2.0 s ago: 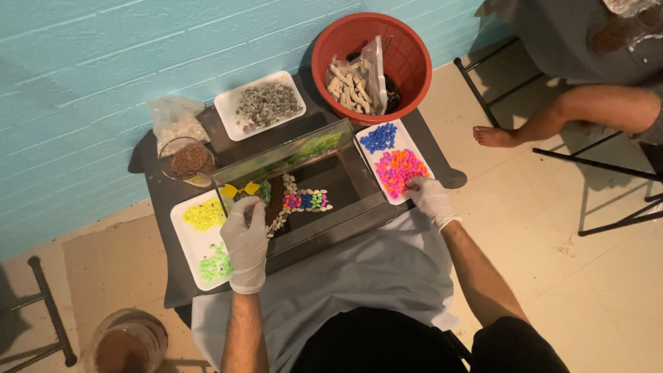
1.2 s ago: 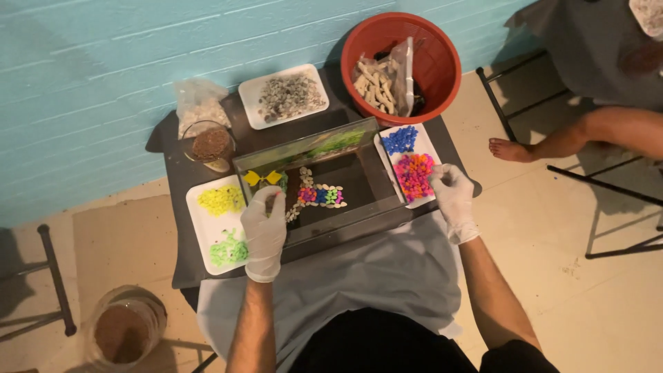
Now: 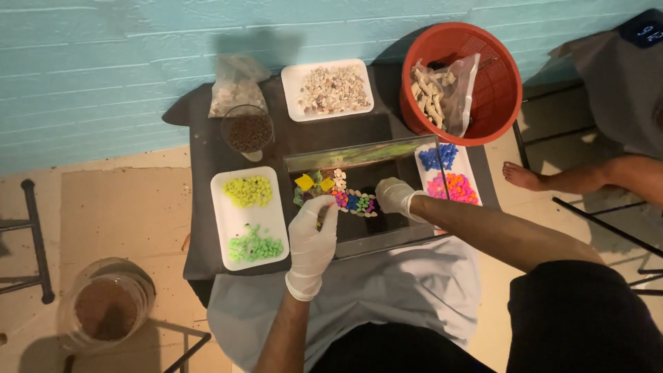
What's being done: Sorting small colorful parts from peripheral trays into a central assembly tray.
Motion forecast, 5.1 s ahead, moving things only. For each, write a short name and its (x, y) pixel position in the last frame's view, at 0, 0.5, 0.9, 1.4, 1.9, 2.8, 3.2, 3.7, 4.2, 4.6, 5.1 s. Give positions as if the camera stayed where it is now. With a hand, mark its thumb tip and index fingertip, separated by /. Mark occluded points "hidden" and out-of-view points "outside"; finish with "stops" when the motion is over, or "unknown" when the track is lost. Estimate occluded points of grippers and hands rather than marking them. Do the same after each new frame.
small purple pebble: hidden hidden hidden hidden hidden hidden hidden hidden hidden (459, 202) (475, 189)
right hand: (383, 207)/(385, 203) (382, 207)/(383, 204) (381, 207)/(382, 204) (385, 212)/(386, 207) (386, 211)/(387, 206) (384, 199)/(383, 197) (465, 178)/(463, 166) (463, 203)/(460, 194) (453, 206)/(456, 199) (459, 202)/(461, 201) (478, 193)/(481, 191)

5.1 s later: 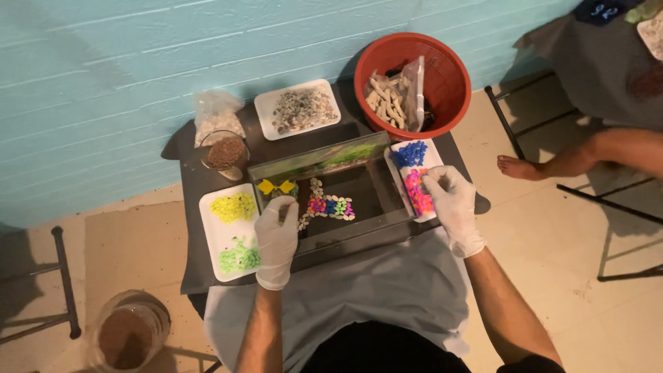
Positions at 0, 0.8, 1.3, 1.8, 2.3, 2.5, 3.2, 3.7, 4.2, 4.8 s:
right hand: (426, 180)/(428, 178) (362, 199)/(363, 199) (360, 198)/(363, 201) (365, 198)/(366, 199) (361, 201)/(363, 201) (361, 204)/(364, 203) (361, 198)/(365, 197) (355, 188)/(354, 186) (447, 185)/(448, 177) (413, 192)/(411, 181)

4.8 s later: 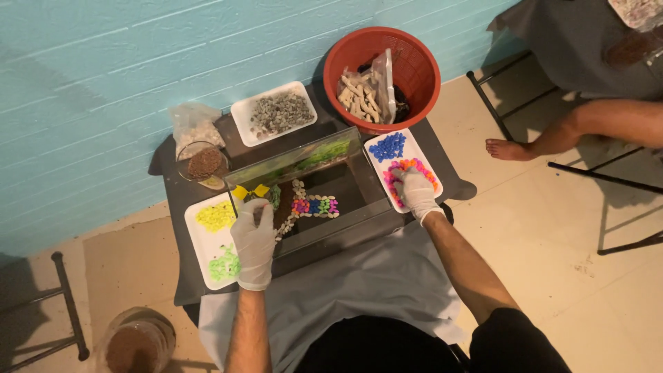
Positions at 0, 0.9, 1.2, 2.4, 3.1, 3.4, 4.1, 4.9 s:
right hand: (396, 184)/(393, 173) (398, 185)/(394, 176) (396, 185)/(394, 178) (399, 180)/(399, 179) (395, 171)/(393, 166) (394, 178)/(390, 174) (389, 159)/(389, 159) (382, 165)/(380, 163)

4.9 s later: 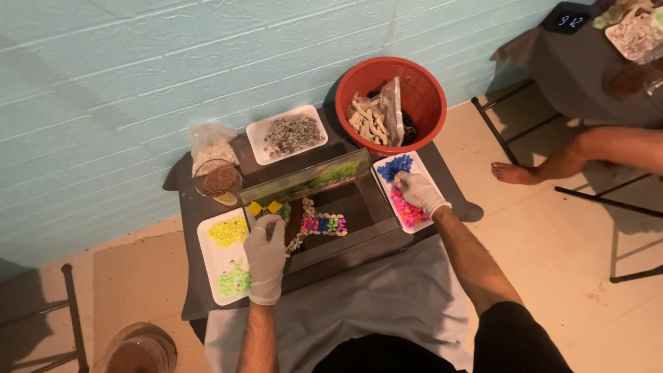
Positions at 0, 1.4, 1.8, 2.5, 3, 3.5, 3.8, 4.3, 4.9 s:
small purple pebble: (396, 182) (340, 206) hidden hidden hidden hidden hidden hidden hidden
right hand: (390, 184)/(388, 183) (344, 210)/(339, 203) (347, 210)/(345, 211) (352, 218)/(351, 216) (351, 219)/(352, 215) (351, 219)/(351, 214) (356, 221)/(356, 216) stops

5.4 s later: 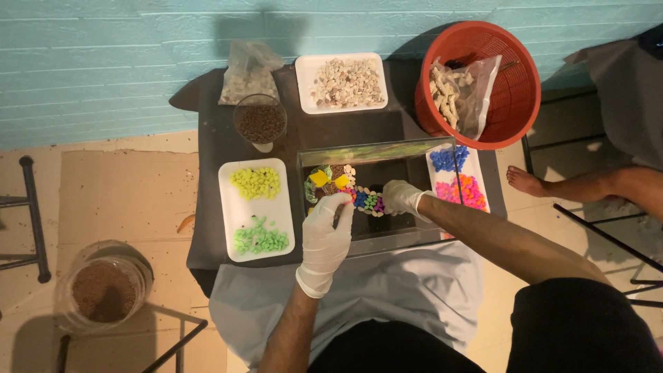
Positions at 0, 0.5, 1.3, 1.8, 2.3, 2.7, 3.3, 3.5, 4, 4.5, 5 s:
right hand: (388, 213)/(390, 212) (397, 214)/(393, 212) (393, 202)/(395, 202) (390, 196)/(393, 199) (397, 192)/(397, 191) (390, 185)/(390, 188) (377, 190)/(382, 189) (381, 192)/(383, 190) (376, 189)/(379, 186) (371, 190)/(365, 186) (371, 190)/(361, 186)

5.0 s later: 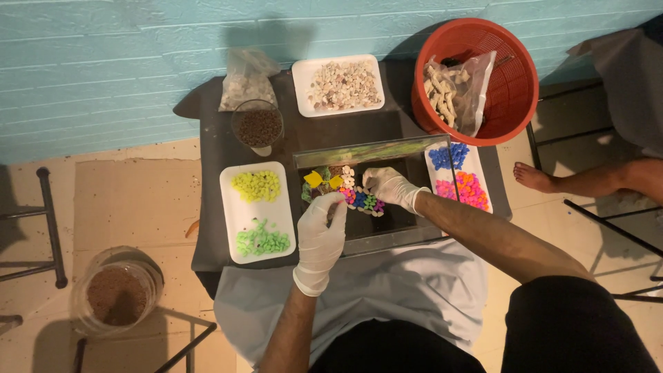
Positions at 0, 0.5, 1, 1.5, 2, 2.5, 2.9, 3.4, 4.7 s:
right hand: (371, 190)/(361, 186) (363, 188)/(353, 184) (367, 185)/(360, 189) (370, 201)/(362, 205) (372, 211)/(366, 213) (363, 208)/(363, 210) (371, 212)/(370, 211) (371, 214)/(369, 212) (383, 215)/(389, 213)

